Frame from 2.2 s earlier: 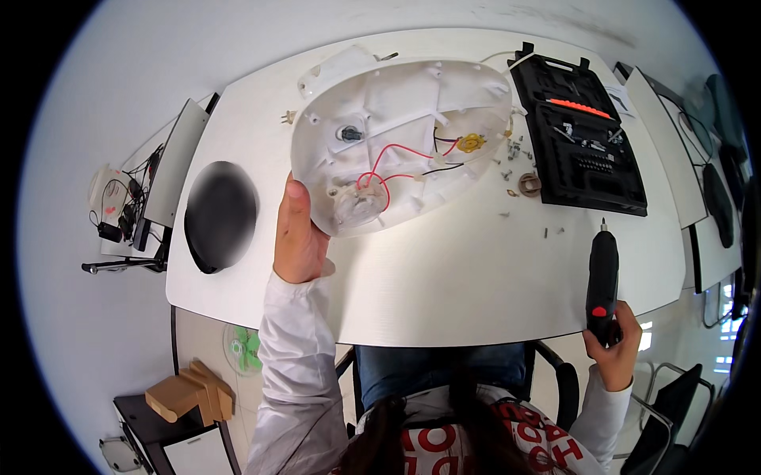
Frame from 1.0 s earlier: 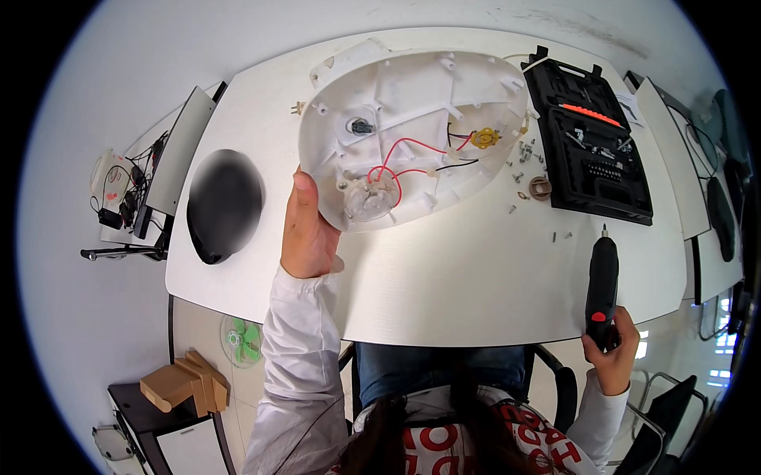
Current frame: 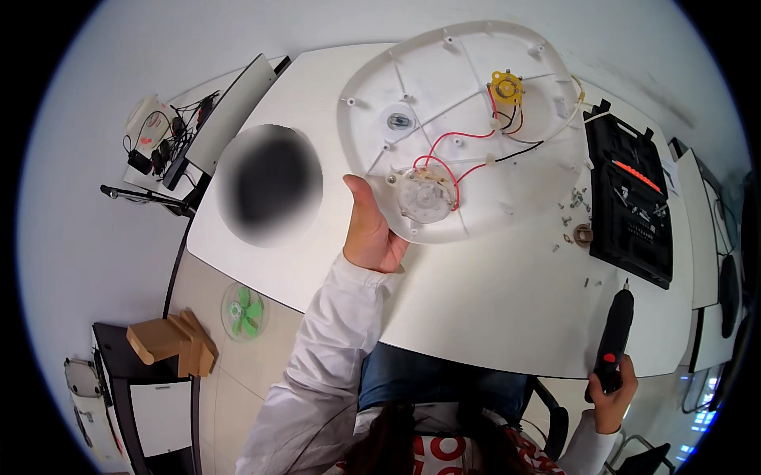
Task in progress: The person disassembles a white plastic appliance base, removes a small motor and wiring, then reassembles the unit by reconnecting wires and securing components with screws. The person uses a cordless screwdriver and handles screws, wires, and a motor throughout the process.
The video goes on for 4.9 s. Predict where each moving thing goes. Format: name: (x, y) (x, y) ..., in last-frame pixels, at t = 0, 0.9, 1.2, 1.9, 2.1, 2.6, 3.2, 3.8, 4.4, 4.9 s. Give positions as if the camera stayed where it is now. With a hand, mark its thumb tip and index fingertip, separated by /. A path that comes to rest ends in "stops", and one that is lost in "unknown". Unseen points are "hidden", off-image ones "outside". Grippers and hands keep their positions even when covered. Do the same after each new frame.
black cordless screwdriver: (616, 335) (614, 335) (614, 336) (613, 335) (613, 335) (609, 335) (605, 334) (579, 326) (585, 314) (587, 310)
yellow rotary switch with wires: (507, 88) (504, 82) (509, 85) (506, 84) (508, 84) (509, 87) (517, 98) (511, 107) (517, 109) (519, 109)
left hand: (338, 172)/(402, 153) (397, 182)/(400, 150) (361, 172)/(403, 153) (358, 172)/(402, 154) (359, 172)/(403, 154) (361, 174)/(402, 155) (385, 181)/(405, 159) (378, 182)/(393, 158) (384, 184)/(400, 161) (385, 186)/(399, 162)
right hand: (591, 380)/(610, 361) (591, 379)/(608, 362) (587, 379)/(607, 361) (589, 376)/(606, 361) (589, 377)/(606, 361) (589, 378)/(605, 360) (583, 381)/(605, 357) (579, 371)/(596, 337) (588, 360)/(605, 320) (589, 354)/(607, 315)

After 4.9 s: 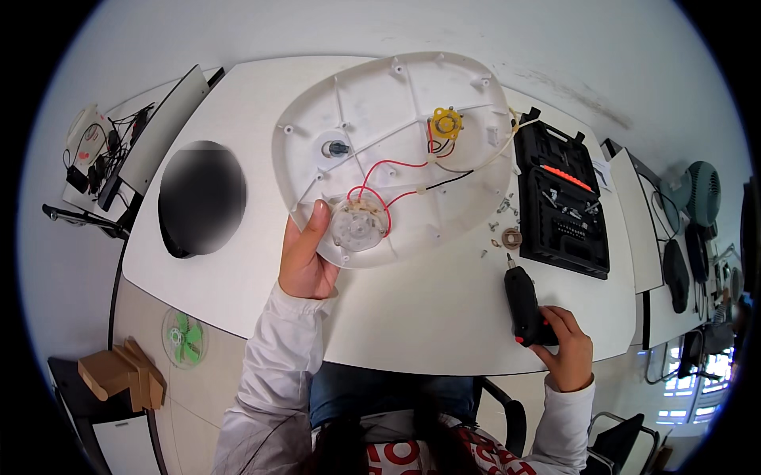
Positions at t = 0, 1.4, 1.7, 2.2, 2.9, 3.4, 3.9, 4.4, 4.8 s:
white plastic fan base: (392, 158) (443, 254) (410, 244) (407, 246) (405, 245) (406, 245) (404, 240) stops
black cordless screwdriver: (524, 308) (537, 298) stops
left hand: (311, 204)/(325, 179) (380, 303)/(453, 294) (370, 306)/(426, 292) (356, 292)/(368, 247) (354, 289)/(370, 237) (366, 286)/(375, 254) (373, 279)/(368, 269) (372, 273)/(368, 262) (371, 271)/(367, 258)
right hand: (533, 349)/(545, 311) (510, 339)/(534, 297) (476, 342)/(480, 310) (460, 331)/(456, 307) (467, 324)/(455, 304) (467, 322)/(455, 304) (464, 322)/(451, 300) (454, 319)/(449, 296) (456, 317)/(449, 295)

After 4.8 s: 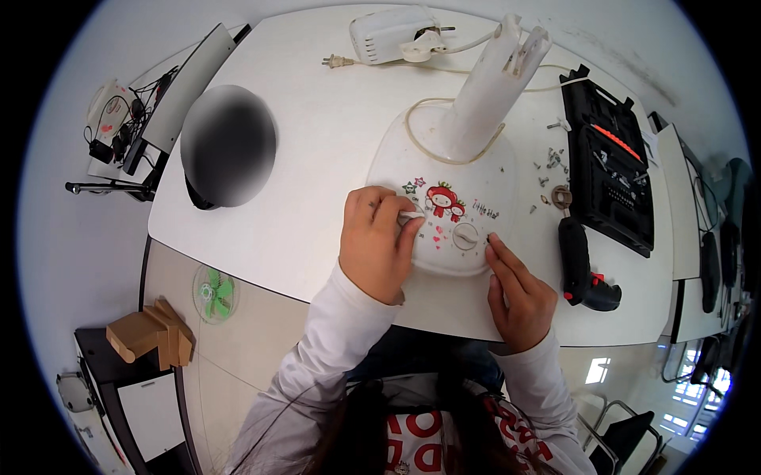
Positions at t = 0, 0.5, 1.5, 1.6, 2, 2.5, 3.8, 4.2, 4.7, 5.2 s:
white plastic fan base: (447, 185) (447, 185) (446, 185) (446, 184) (446, 183) (451, 175) (372, 146) (374, 155) (360, 159) (360, 160)
yellow rotary switch with wires: hidden hidden hidden hidden hidden hidden (373, 85) (412, 71) (379, 83) (368, 85)
small dark gray plastic part: hidden hidden hidden hidden hidden (544, 299) hidden (437, 308) hidden hidden
left hand: (412, 220)/(408, 205) (391, 218)/(409, 199) (389, 218)/(415, 185) (390, 224)/(414, 186) (416, 261)/(434, 203) (434, 277)/(448, 213) (284, 276)/(314, 224) (388, 271)/(402, 246) (386, 281)/(381, 255) (359, 259)/(379, 243)
right hand: (500, 277)/(494, 252) (500, 277)/(494, 251) (501, 277)/(492, 252) (501, 277)/(492, 252) (510, 275)/(504, 245) (541, 277)/(532, 253) (430, 269)/(405, 255) (451, 273)/(414, 269) (416, 275)/(401, 265) (416, 272)/(401, 262)

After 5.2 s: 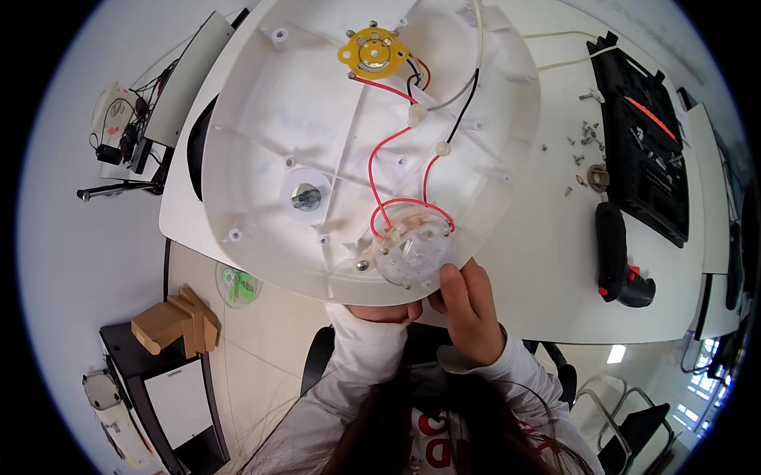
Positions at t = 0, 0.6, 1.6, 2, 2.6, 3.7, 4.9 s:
white plastic fan base: (371, 138) (362, 144) (393, 144) (423, 146) (425, 149) (428, 144) (411, 157)
yellow rotary switch with wires: (373, 53) (306, 94) (372, 130) (401, 166) (402, 180) (418, 174) (375, 179)
small dark gray plastic part: hidden hidden (502, 283) (520, 269) hidden (416, 255) (399, 255)
left hand: (375, 249)/(398, 229) (343, 256)/(374, 228) (271, 264)/(306, 211) (354, 275)/(368, 215) (370, 252)/(371, 220) (385, 243)/(383, 227) (369, 246)/(380, 241)
right hand: (439, 265)/(422, 252) (445, 263)/(416, 255) (514, 242)/(486, 230) (530, 229)/(506, 222) (424, 280)/(441, 252) (412, 259)/(424, 262) (391, 259)/(414, 255)

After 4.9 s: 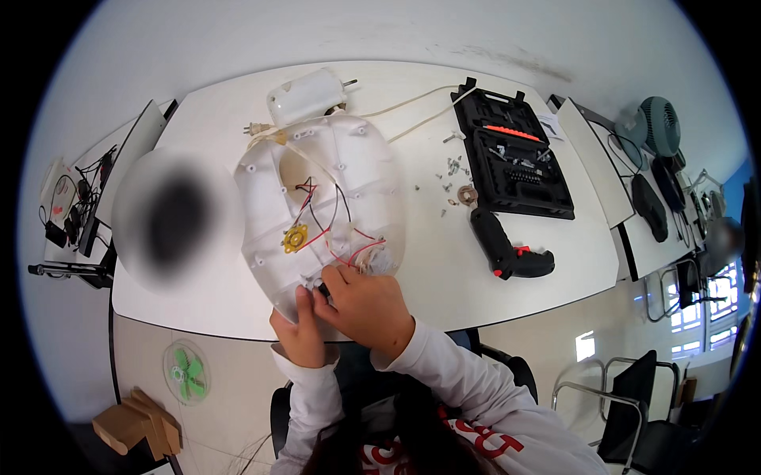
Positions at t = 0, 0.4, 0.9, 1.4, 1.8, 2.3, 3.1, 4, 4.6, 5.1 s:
white plastic fan base: (319, 216) (318, 222) (327, 213) (329, 204) (327, 204) (329, 207) (326, 208) (328, 208) (326, 211) (323, 213)
yellow rotary switch with wires: (295, 237) (288, 249) (317, 240) (334, 232) (335, 231) (332, 232) (329, 231) (331, 216) (329, 216) (324, 218)
small dark gray plastic part: (323, 289) (349, 287) (389, 285) (338, 303) (336, 293) (333, 292) (331, 291) stops
left hand: (300, 289)/(308, 286) (297, 292)/(296, 284) (306, 290)/(311, 287) (308, 288)/(317, 280) (309, 288)/(317, 281) (315, 291)/(315, 283) (314, 290)/(316, 284) (346, 302)/(320, 275) (340, 299)/(319, 277) (317, 296)/(315, 279)
right hand: (318, 294)/(335, 286) (345, 304)/(349, 267) (383, 302)/(366, 263) (357, 304)/(350, 290) (354, 289)/(350, 271) (349, 286)/(349, 269) (347, 284)/(342, 262) (337, 276)/(326, 261) (360, 298)/(333, 261) (350, 309)/(340, 261)

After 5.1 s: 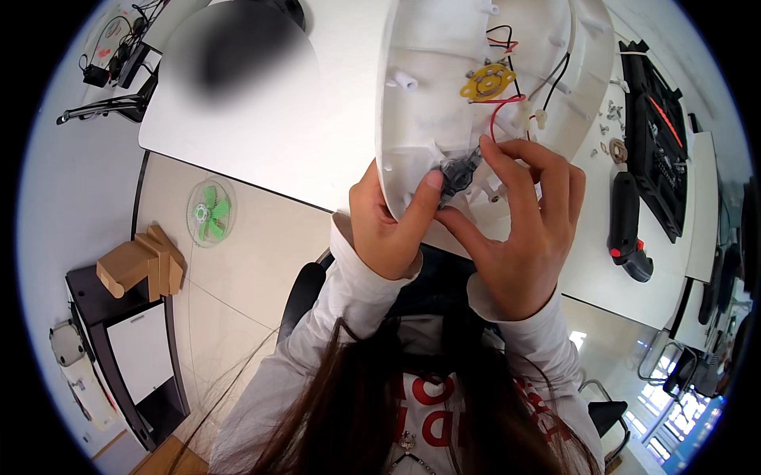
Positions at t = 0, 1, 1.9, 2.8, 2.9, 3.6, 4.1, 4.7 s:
white plastic fan base: (490, 74) (477, 89) (484, 81) (493, 86) (494, 84) (487, 70) (496, 73) (494, 79)
yellow rotary switch with wires: (487, 81) (463, 90) (471, 92) (573, 143) (564, 148) (471, 148) (472, 148) (478, 159)
small dark gray plastic part: (458, 173) (446, 181) (559, 154) (631, 184) (624, 186) (539, 186) (536, 188) (548, 199)
left hand: (436, 179)/(435, 153) (434, 180)/(423, 158) (419, 178)/(414, 152) (416, 175)/(418, 170) (417, 176)/(419, 168) (425, 162)/(427, 144) stops
right hand: (462, 213)/(494, 147) (459, 206)/(474, 170) (495, 122)/(511, 80) (578, 154)/(566, 103) (569, 162)/(560, 109) (497, 162)/(506, 151) (499, 159)/(508, 150) (500, 167)/(508, 154)

